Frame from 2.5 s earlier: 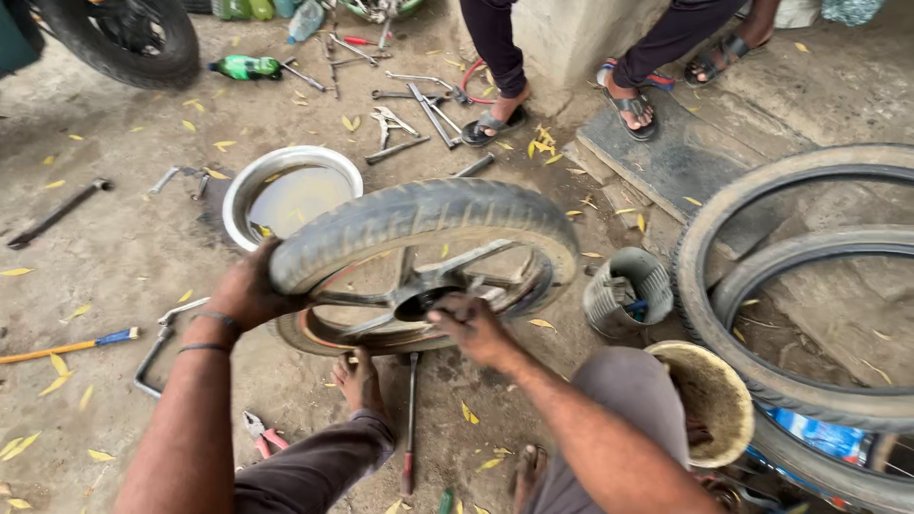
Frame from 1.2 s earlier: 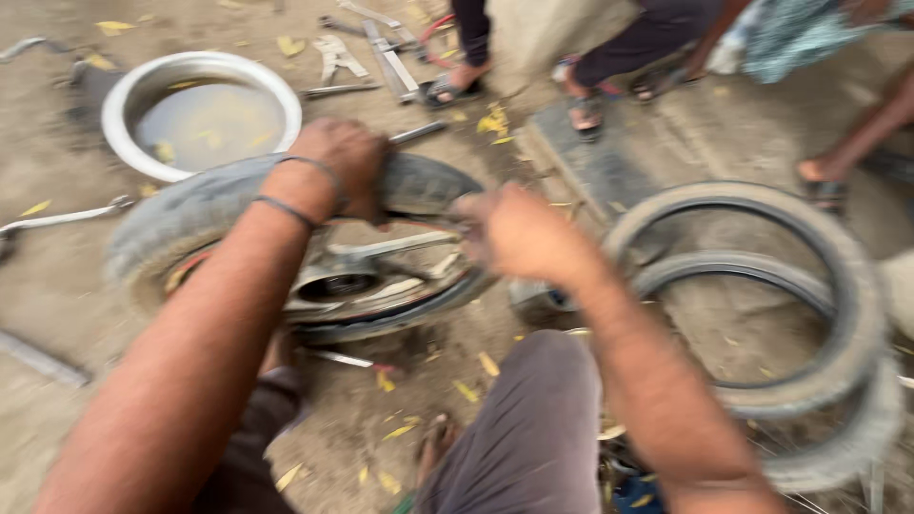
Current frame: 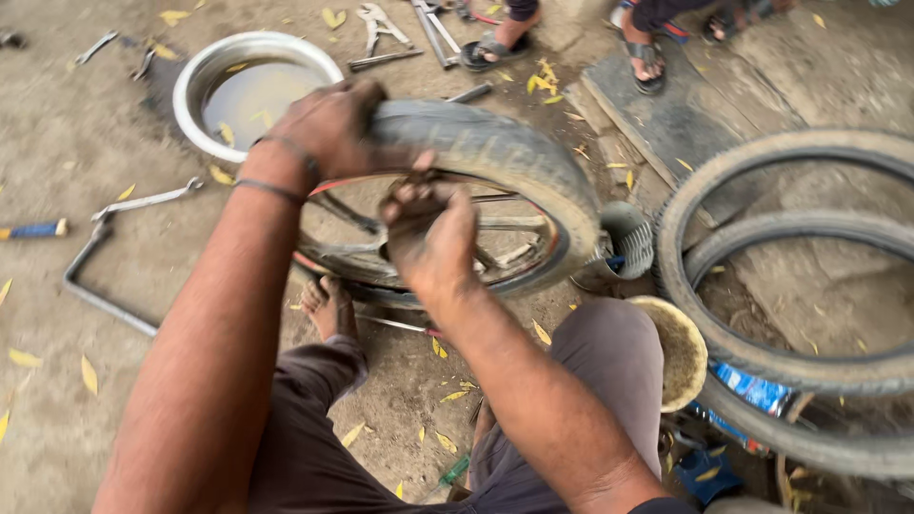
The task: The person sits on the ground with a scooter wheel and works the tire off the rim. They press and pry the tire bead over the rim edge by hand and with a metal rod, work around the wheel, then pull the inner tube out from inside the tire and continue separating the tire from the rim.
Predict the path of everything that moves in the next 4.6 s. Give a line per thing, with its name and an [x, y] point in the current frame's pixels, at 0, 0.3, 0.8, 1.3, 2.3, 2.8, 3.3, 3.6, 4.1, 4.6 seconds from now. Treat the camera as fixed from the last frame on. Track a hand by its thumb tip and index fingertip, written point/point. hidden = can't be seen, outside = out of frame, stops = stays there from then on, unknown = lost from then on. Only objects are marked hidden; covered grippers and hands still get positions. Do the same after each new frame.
spoked wheel with worn tire: [436, 207] [434, 209] [421, 211] [426, 223] [434, 238] [425, 216] [435, 223] [440, 219] [381, 214] [365, 226]
metal tire lever with red handle: hidden [482, 228] [493, 237] [453, 276] [463, 241] [470, 215] [447, 238] [388, 247] [442, 258] [486, 242]
left hand: [419, 163]/[374, 117] [394, 191]/[356, 114] [412, 179]/[379, 104] [384, 188]/[363, 114] [454, 223]/[429, 168] [427, 194]/[390, 122] [467, 215]/[421, 117] [468, 199]/[432, 111] [255, 237]/[242, 154] [376, 218]/[363, 141]
right hand: [427, 198]/[425, 199] [435, 251]/[434, 250] [444, 256]/[446, 260] [442, 316]/[442, 318] [537, 187]/[545, 190] [474, 243]/[480, 232] [430, 245]/[427, 257] [344, 272]/[345, 301] [455, 293]/[464, 287] [505, 275]/[500, 235]

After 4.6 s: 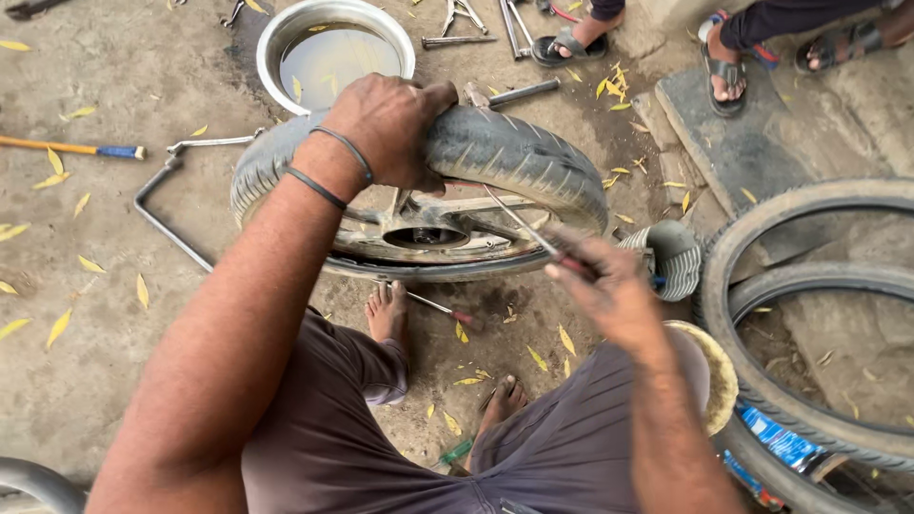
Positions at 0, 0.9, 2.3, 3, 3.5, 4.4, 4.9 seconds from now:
spoked wheel with worn tire: [421, 197] [447, 213] [492, 200] [491, 211] [519, 207] [478, 173] [486, 187]
metal tire lever with red handle: [537, 234] [549, 198] [478, 265] [475, 257] [474, 252] [488, 354] [488, 354]
left hand: [433, 191]/[435, 113] [498, 200]/[502, 139] [461, 202]/[475, 107] [503, 198]/[530, 138] [543, 213]/[552, 120] [416, 117]/[428, 49] [445, 159]/[454, 82]
right hand: [550, 270]/[552, 230] [587, 223]/[573, 205] [485, 302]/[489, 296] [600, 190]/[601, 185] [465, 274]/[478, 280] [529, 208]/[522, 202] [589, 176]/[589, 176]

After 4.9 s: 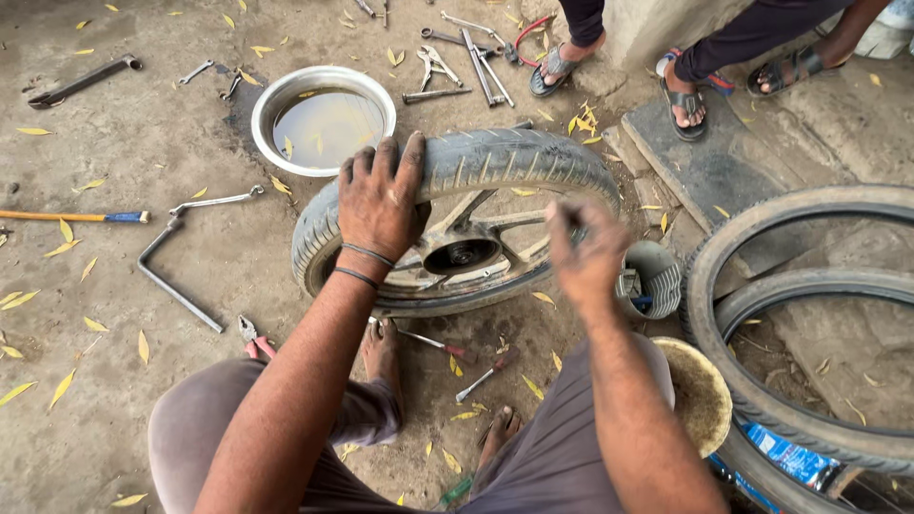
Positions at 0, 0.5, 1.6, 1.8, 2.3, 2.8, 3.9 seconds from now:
spoked wheel with worn tire: [457, 224] [457, 232] [464, 205] [468, 198] [479, 197] [457, 185] [441, 215]
black rubber inner tube: hidden hidden hidden hidden hidden [455, 184] [457, 241]
left hand: [418, 201]/[418, 134] [407, 186]/[390, 124] [374, 154]/[372, 108] [377, 153]/[380, 102] [435, 158]/[417, 110] [386, 125]/[388, 77] [368, 165]/[346, 118]
right hand: [549, 206]/[551, 206] [528, 132]/[538, 143] [421, 148]/[421, 134] [428, 166]/[420, 156] [433, 137]/[426, 108] [422, 213]/[433, 228] [481, 230]/[468, 221]

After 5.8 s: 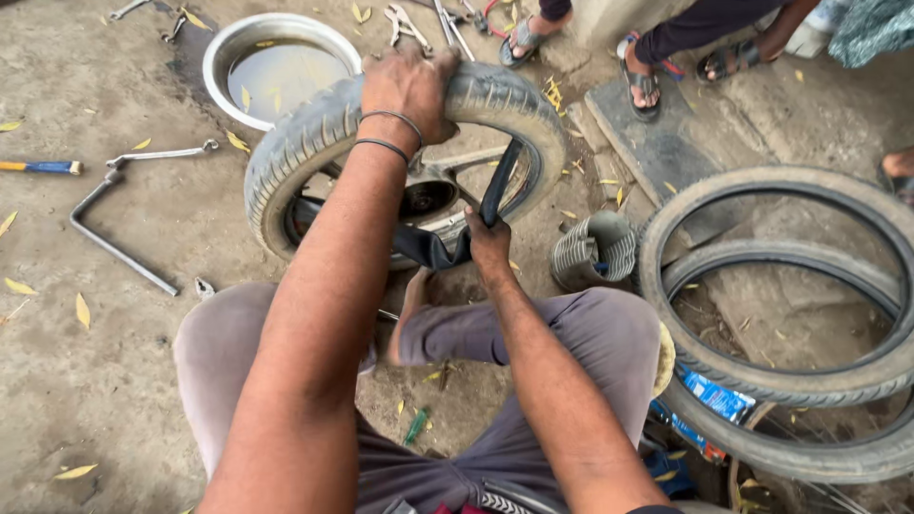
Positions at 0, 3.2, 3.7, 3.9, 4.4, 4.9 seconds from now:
spoked wheel with worn tire: [411, 168] [431, 171] [468, 183] [471, 182] [409, 160] [406, 157]
black rubber inner tube: [460, 243] [438, 295] [405, 318] [409, 319] [429, 293] [430, 282]
left hand: [441, 124]/[451, 57] [477, 125]/[461, 108] [345, 240]/[343, 111] [348, 232]/[337, 133] [373, 170]/[344, 53] [403, 130]/[344, 60]
right hand: [464, 198]/[470, 219] [348, 292]/[366, 250] [342, 250]/[355, 221] [328, 239]/[334, 229] [474, 151]/[476, 163] [482, 131]/[485, 147]

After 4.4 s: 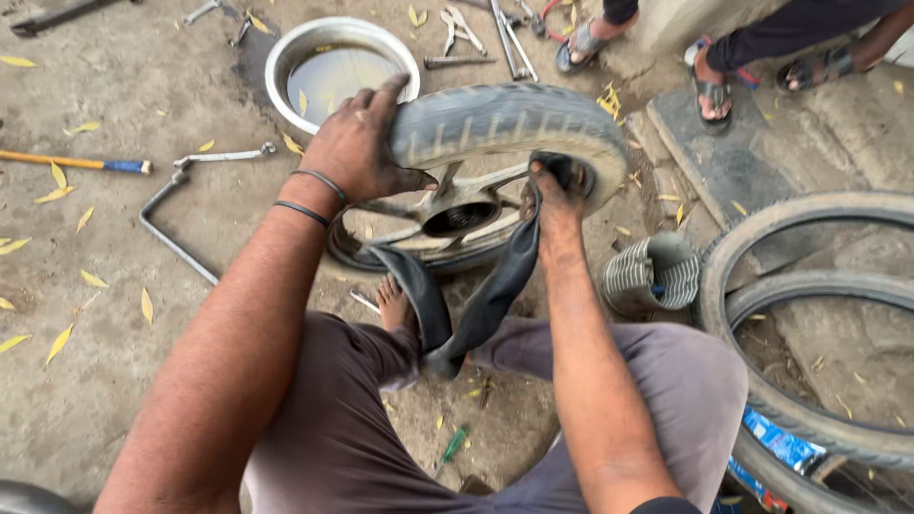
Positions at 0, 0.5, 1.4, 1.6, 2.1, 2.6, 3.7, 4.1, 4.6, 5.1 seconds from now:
spoked wheel with worn tire: [471, 181] [468, 177] [492, 153] [489, 136] [468, 151] [504, 165] [541, 169] [568, 188] [561, 194] [544, 175]
black rubber inner tube: [478, 314] [480, 304] [487, 334] [460, 310] [449, 293] [487, 310] [499, 394] stops
left hand: [433, 190]/[412, 70] [467, 149]/[410, 76] [514, 115]/[466, 48] [495, 99]/[445, 33] [446, 87]/[391, 33] [468, 177]/[424, 91] [517, 177]/[496, 164] [530, 190]/[535, 200] [537, 201]/[540, 224] [525, 193]/[557, 214]
right hand: [534, 168]/[535, 180] [545, 147]/[546, 164] [472, 187]/[524, 130] [437, 150]/[454, 148] [445, 339]/[463, 337] [486, 329]/[516, 312] [540, 217]/[570, 183] [562, 227]/[576, 215] [589, 189]/[650, 146] [565, 185]/[622, 124]

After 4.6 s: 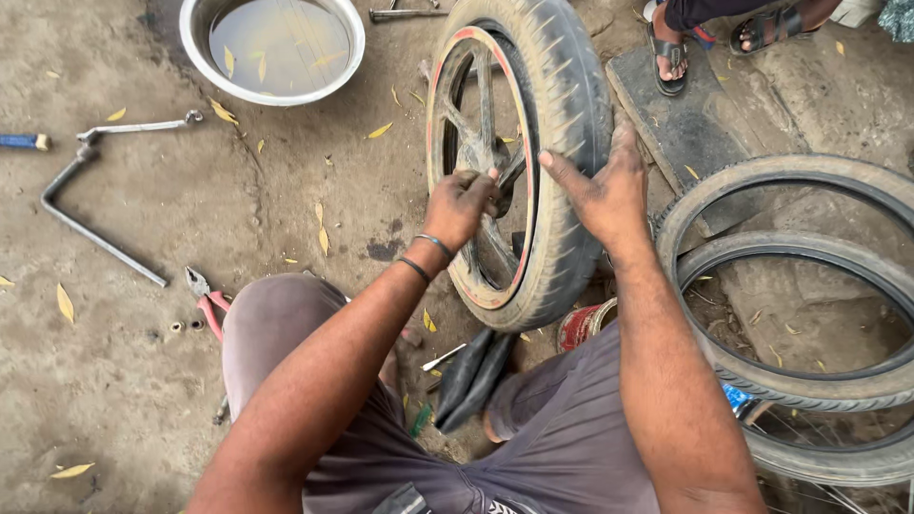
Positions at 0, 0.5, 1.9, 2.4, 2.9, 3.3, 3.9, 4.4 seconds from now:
spoked wheel with worn tire: [517, 164] [499, 145] [498, 181] [496, 177] [500, 174] stops
left hand: [493, 172]/[497, 195] [480, 164]/[515, 186] [496, 179]/[513, 170] [503, 173]/[521, 174] [508, 175]/[525, 180] [512, 175]/[532, 180] [518, 174]/[536, 176] [519, 168]/[538, 181]
right hand: [545, 161]/[608, 112] [520, 157]/[579, 89] [552, 111]/[573, 83] [563, 107]/[582, 82] [574, 107]/[590, 87] [578, 107]/[593, 88] [587, 109]/[602, 92] [594, 109]/[605, 91]

